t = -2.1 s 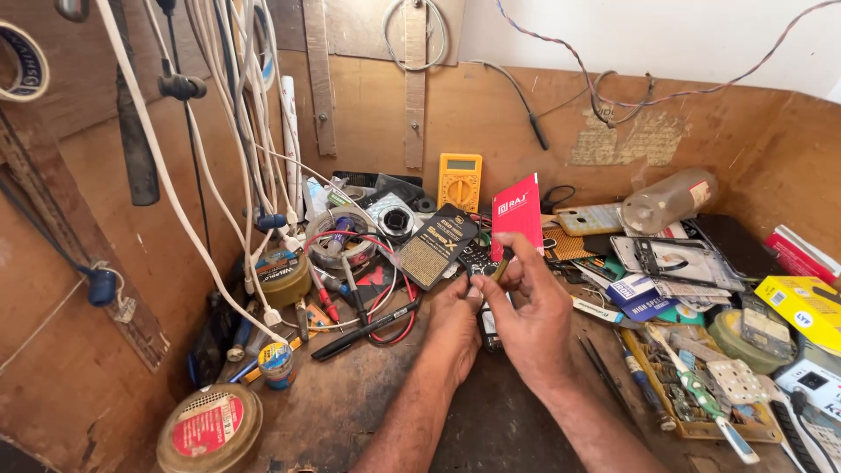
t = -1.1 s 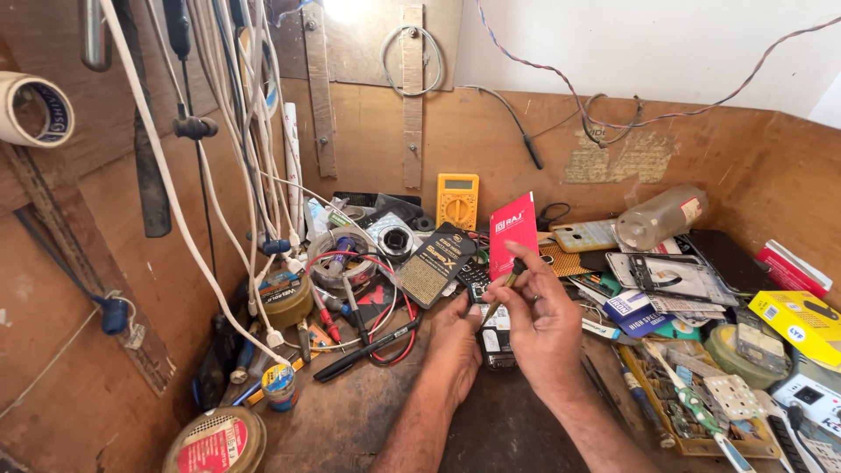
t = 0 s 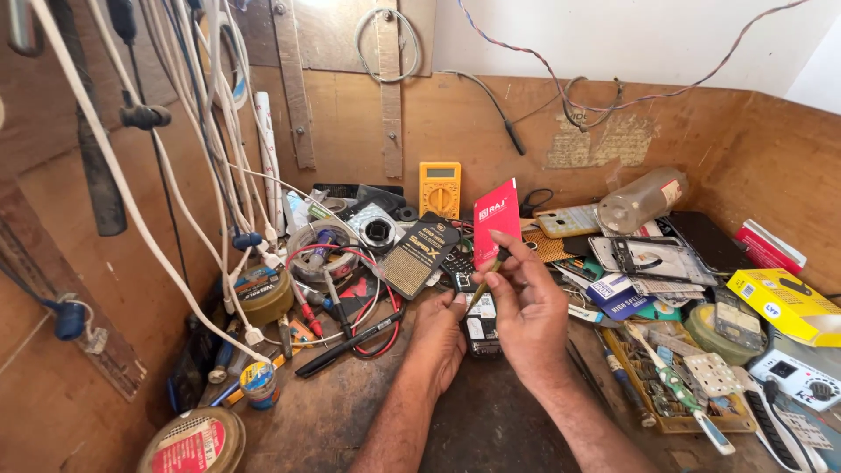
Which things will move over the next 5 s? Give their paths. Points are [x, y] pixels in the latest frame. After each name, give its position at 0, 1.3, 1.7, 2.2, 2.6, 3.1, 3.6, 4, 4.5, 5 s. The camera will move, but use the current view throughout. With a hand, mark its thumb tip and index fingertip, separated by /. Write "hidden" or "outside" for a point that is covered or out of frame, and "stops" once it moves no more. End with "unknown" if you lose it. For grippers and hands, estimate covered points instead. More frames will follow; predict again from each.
black mobile phone with open back: [481, 322] [477, 318] [476, 310] [470, 300] [476, 315] [480, 315] [481, 338] [479, 319] [477, 317] [472, 312]
yellow-green precision screwdriver: [484, 284] [426, 286] [426, 286] [426, 286] [426, 286] [426, 286] [411, 290] [471, 285] [545, 278] [531, 279]
left hand: [464, 293]/[477, 288] [459, 295]/[470, 279] [459, 297]/[468, 276] [459, 301]/[467, 274] [460, 298]/[465, 272] [463, 300]/[466, 271] [453, 285]/[463, 278] [460, 300]/[458, 279] [465, 297]/[471, 284] [476, 308]/[463, 275]
right hand: [486, 277]/[494, 234] [480, 309]/[486, 307] [468, 317]/[476, 315] [467, 317]/[476, 324] [512, 300]/[520, 313] [524, 283]/[525, 283] [422, 293]/[424, 277] [432, 245]/[432, 251] [548, 260]/[539, 265] [526, 276]/[562, 233]

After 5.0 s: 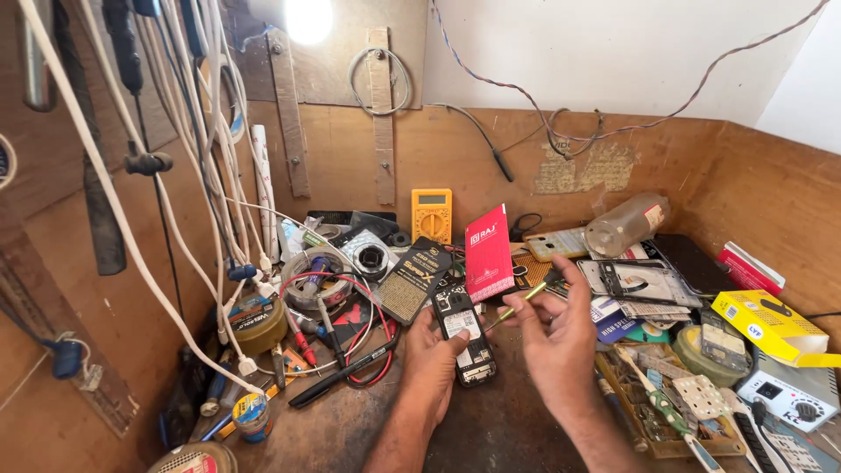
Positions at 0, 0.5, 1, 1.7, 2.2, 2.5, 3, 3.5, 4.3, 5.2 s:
black mobile phone with open back: [464, 336] [462, 333] [460, 334] [446, 320] [442, 319] [443, 317] [452, 316] [454, 316] [464, 322] [463, 319]
yellow-green precision screwdriver: [520, 304] [510, 309] [495, 314] [493, 323] [479, 327] [475, 329] [478, 330] [478, 327] [488, 330] [478, 311]
left hand: [467, 333]/[455, 299] [464, 331]/[450, 300] [463, 332]/[453, 301] [452, 326]/[438, 294] [449, 324]/[438, 294] [451, 325]/[438, 293] [455, 325]/[447, 296] [458, 325]/[453, 295] [473, 325]/[465, 304] [467, 327]/[466, 308]
right hand: [516, 301]/[549, 259] [507, 312]/[531, 270] [493, 316]/[513, 276] [486, 327]/[510, 280] [474, 339]/[493, 291] [463, 341]/[482, 292] [472, 346]/[482, 293] [463, 344]/[476, 297] [476, 350]/[491, 293] [475, 323]/[476, 281]

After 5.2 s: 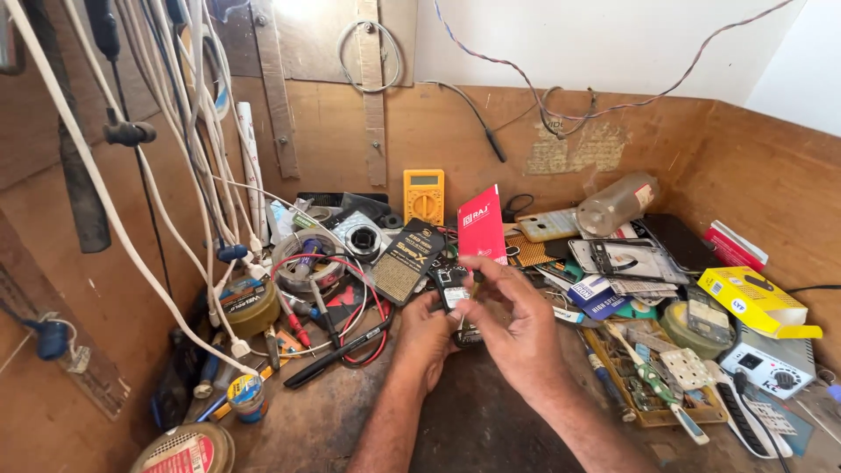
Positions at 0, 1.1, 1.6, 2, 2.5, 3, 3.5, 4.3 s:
yellow-green precision screwdriver: [472, 290] [467, 293] [520, 292] [520, 292] [512, 294] [504, 295] [500, 298] [507, 300]
left hand: [461, 308]/[459, 290] [457, 305]/[458, 289] [448, 309]/[442, 291] [456, 310]/[449, 285] [456, 312]/[452, 287] [457, 317]/[452, 287] [456, 318]/[447, 289] [458, 316]/[456, 292]
right hand: [469, 302]/[470, 261] [458, 308]/[464, 257] [523, 294]/[537, 247] [523, 294]/[546, 252] [512, 297]/[529, 258] [488, 305]/[510, 261] [488, 311]/[500, 264] [492, 314]/[511, 262]

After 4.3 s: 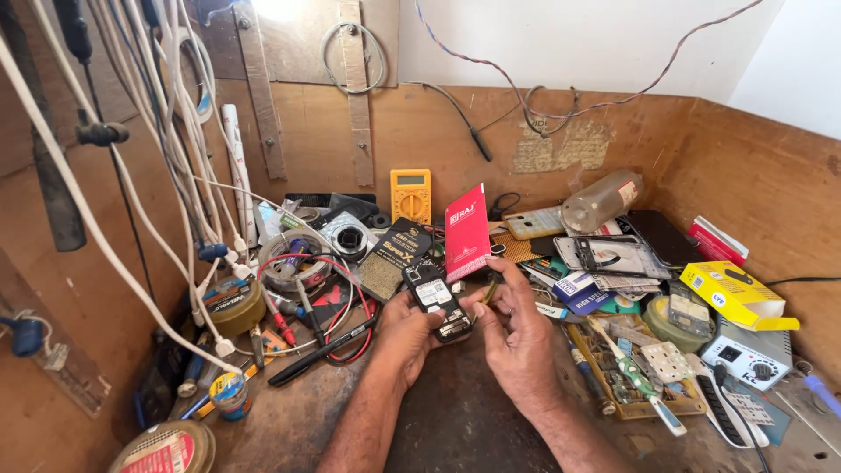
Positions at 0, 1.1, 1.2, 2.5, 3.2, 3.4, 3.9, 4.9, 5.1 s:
black mobile phone with open back: [438, 301] [439, 299] [439, 300] [440, 299] [441, 299] [449, 281] [465, 286] [424, 284] [422, 285]
yellow-green precision screwdriver: [488, 294] [495, 288] [496, 289] [494, 289] [518, 288] [526, 292] [518, 297] [503, 297] [505, 299]
left hand: [443, 312]/[441, 288] [444, 311]/[439, 288] [444, 312]/[439, 288] [444, 313]/[437, 285] [448, 309]/[438, 284] [456, 298]/[445, 273] [452, 298]/[454, 282] [438, 294]/[433, 285] [438, 294]/[433, 286]
right hand: [473, 309]/[491, 258] [479, 298]/[502, 251] [483, 298]/[503, 252] [491, 295]/[514, 250] [520, 294]/[546, 246] [526, 296]/[553, 250] [519, 298]/[541, 254] [484, 300]/[482, 290] [483, 301]/[482, 299]

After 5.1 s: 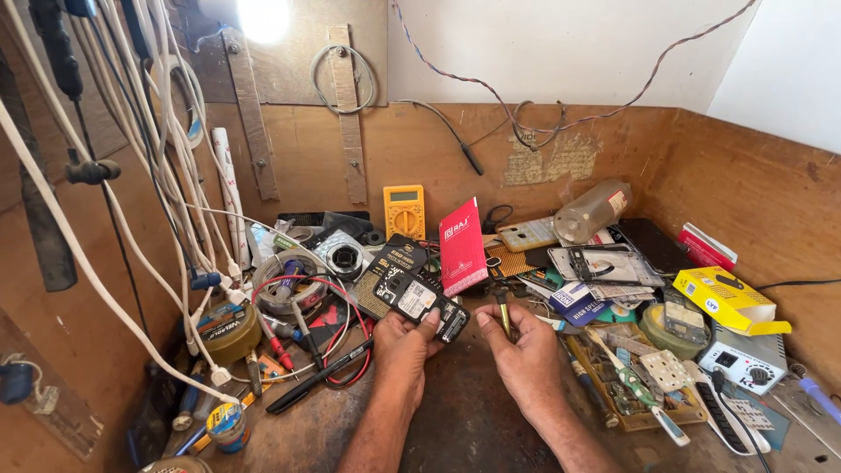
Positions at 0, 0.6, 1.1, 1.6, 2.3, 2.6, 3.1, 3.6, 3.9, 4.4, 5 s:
black mobile phone with open back: [420, 304] [423, 304] [442, 305] [405, 293] [438, 318] [438, 317] [443, 321] [447, 326] [444, 322] [450, 327] [459, 329]
yellow-green precision screwdriver: [505, 315] [502, 318] [503, 323] [492, 326] [505, 315] [502, 325] [498, 341] stops
white and blue pry tool with yellow band: [552, 323] [552, 323] [552, 323] [552, 323] [552, 323] [552, 323] [552, 323] [527, 304] [531, 279] [515, 290] [463, 282]
left hand: [437, 312]/[431, 304] [440, 313]/[433, 305] [454, 321]/[445, 309] [422, 304]/[410, 296] [450, 328]/[424, 307] [441, 321]/[423, 299] [444, 324]/[413, 296] [444, 327]/[421, 301] [442, 324]/[428, 302] [446, 331]/[427, 290] [459, 333]/[439, 278]
right hand: [483, 318]/[481, 315] [476, 322]/[480, 322] [477, 330]/[484, 340] [445, 341]/[472, 327] [481, 321]/[510, 317] [534, 312]/[533, 300] [532, 321]/[530, 309] [528, 321]/[531, 309] [534, 296]/[536, 291] [540, 307]/[535, 274] [485, 286]/[488, 288]

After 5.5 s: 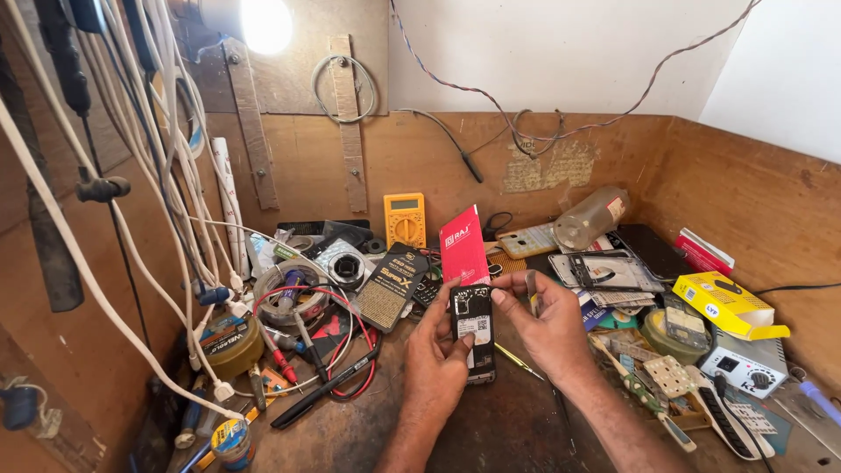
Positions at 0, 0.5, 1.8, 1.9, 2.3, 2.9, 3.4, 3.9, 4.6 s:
black mobile phone with open back: [472, 334] [474, 331] [451, 338] stops
yellow-green precision screwdriver: [515, 359] [515, 359] [515, 359] [515, 359] [512, 327] hidden hidden hidden hidden
white and blue pry tool with yellow band: [534, 296] [528, 296] [539, 315] [531, 329] [542, 320] [515, 331] [491, 326] [481, 339] [488, 335]
left hand: [472, 341]/[454, 278] [471, 341]/[455, 278] [445, 331]/[431, 308] [440, 328]/[427, 307] [437, 330]/[423, 308] [445, 330]/[431, 307] [444, 331]/[429, 304] [428, 317]/[436, 305] [417, 316]/[431, 293]
right hand: [496, 297]/[494, 288] [490, 293]/[495, 286] [500, 335]/[517, 330] [497, 354]/[516, 345] [514, 336]/[530, 330] [506, 319]/[500, 306] [479, 325]/[481, 310] [478, 334]/[471, 325] [470, 340]/[483, 350]

